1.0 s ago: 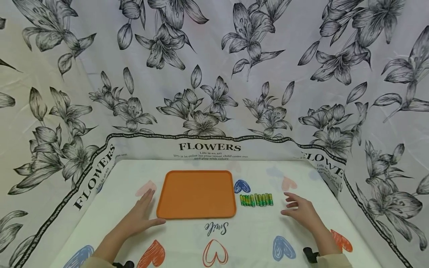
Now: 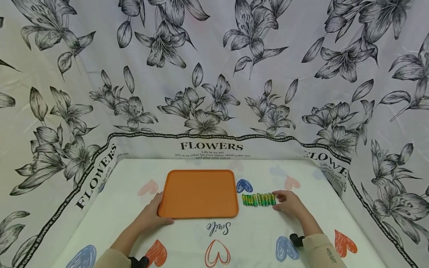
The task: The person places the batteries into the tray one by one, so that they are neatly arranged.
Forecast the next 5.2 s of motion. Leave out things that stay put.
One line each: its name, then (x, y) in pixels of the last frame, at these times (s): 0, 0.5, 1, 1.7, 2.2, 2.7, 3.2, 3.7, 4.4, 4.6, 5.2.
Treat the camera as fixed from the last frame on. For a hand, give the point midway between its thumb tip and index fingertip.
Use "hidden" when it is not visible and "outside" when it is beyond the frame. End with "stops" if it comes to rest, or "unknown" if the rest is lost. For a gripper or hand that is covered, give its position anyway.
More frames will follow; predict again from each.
green and yellow battery: (273, 199) (277, 197) (264, 193) (233, 190) (219, 192) (209, 193) (199, 193) (191, 196) (184, 201) stops
right hand: (269, 202) (272, 200) (259, 195) (227, 193) (213, 194) (203, 196) (193, 195) (184, 199) (178, 205) stops

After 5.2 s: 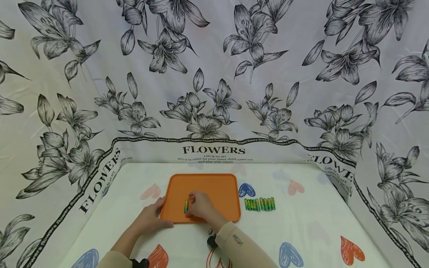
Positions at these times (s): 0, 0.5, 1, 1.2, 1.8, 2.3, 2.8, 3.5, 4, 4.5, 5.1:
right hand: (181, 207) (192, 200) (202, 194) (207, 193) (219, 194) (230, 193) (245, 197) (264, 199) (269, 204) (268, 206) (270, 201)

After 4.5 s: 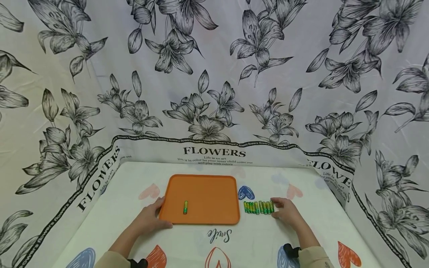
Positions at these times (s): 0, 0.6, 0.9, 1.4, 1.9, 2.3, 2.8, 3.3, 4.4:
green and yellow battery: (272, 207) (274, 203) (269, 197) (254, 195) (243, 196) (231, 195) (217, 198) (203, 199) (190, 207)
right hand: (267, 209) (270, 204) (266, 199) (250, 197) (238, 197) (226, 197) (211, 200) (197, 202) (183, 210)

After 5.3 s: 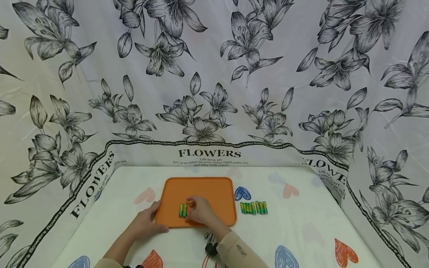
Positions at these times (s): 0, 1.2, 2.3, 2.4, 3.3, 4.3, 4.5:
right hand: (180, 211) (205, 210) (237, 207) (239, 207) (259, 207) (261, 210) (261, 212)

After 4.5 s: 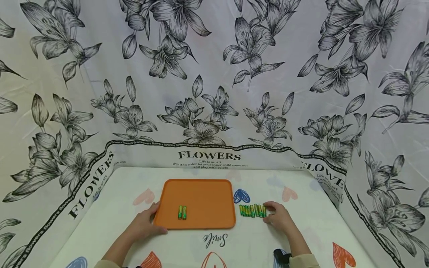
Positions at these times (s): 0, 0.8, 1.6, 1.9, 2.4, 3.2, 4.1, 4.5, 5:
green and yellow battery: (264, 211) (263, 208) (246, 206) (243, 204) (235, 203) (217, 206) (202, 207) (194, 210) (189, 211)
right hand: (260, 214) (258, 211) (242, 207) (238, 206) (229, 204) (211, 208) (195, 210) (187, 212) (182, 214)

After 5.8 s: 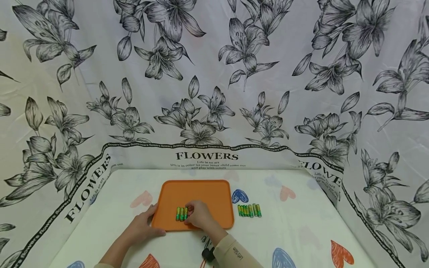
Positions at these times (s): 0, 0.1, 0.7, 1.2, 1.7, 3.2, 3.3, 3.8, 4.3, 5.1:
right hand: (179, 216) (179, 216) (181, 212) (190, 207) (199, 205) (239, 205) (242, 205) (253, 208) (255, 210) (255, 214)

